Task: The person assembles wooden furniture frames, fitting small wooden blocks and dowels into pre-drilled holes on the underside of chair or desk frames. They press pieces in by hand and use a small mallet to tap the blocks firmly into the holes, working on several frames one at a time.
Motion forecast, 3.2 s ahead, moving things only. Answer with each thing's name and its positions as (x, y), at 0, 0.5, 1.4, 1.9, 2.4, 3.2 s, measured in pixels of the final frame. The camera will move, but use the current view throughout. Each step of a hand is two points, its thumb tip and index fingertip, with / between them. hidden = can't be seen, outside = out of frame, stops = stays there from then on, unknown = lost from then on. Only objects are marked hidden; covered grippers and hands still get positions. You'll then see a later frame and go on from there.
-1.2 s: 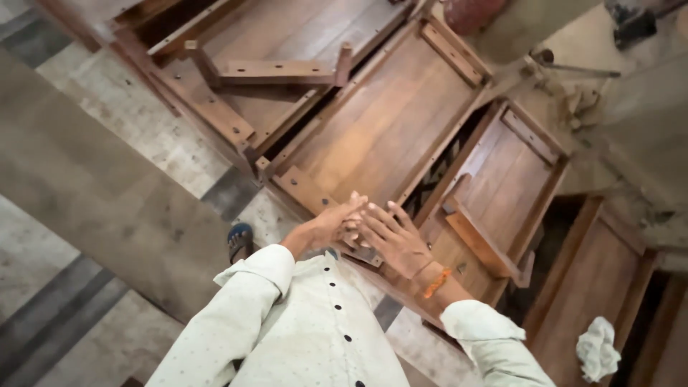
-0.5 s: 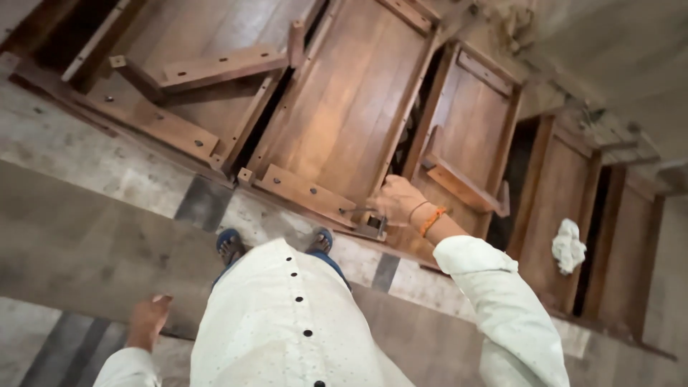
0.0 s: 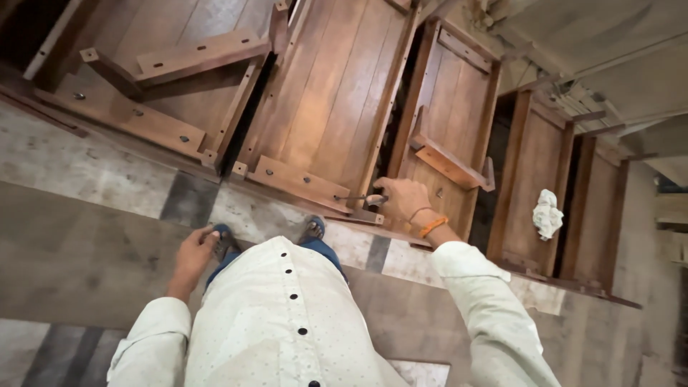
metal T-handle wrench: (368, 199) (372, 195) (383, 189) (398, 198) (408, 197) (458, 141)
left hand: (216, 235)/(210, 231) (166, 285)/(163, 284) (176, 269)/(178, 274) (196, 273)/(198, 272) (183, 284)/(188, 284) (272, 298)/(262, 297)
right hand: (374, 199)/(378, 187) (371, 206)/(377, 191) (382, 179)/(385, 184) (411, 173)/(412, 180) (430, 188)/(413, 179) (440, 164)/(432, 157)

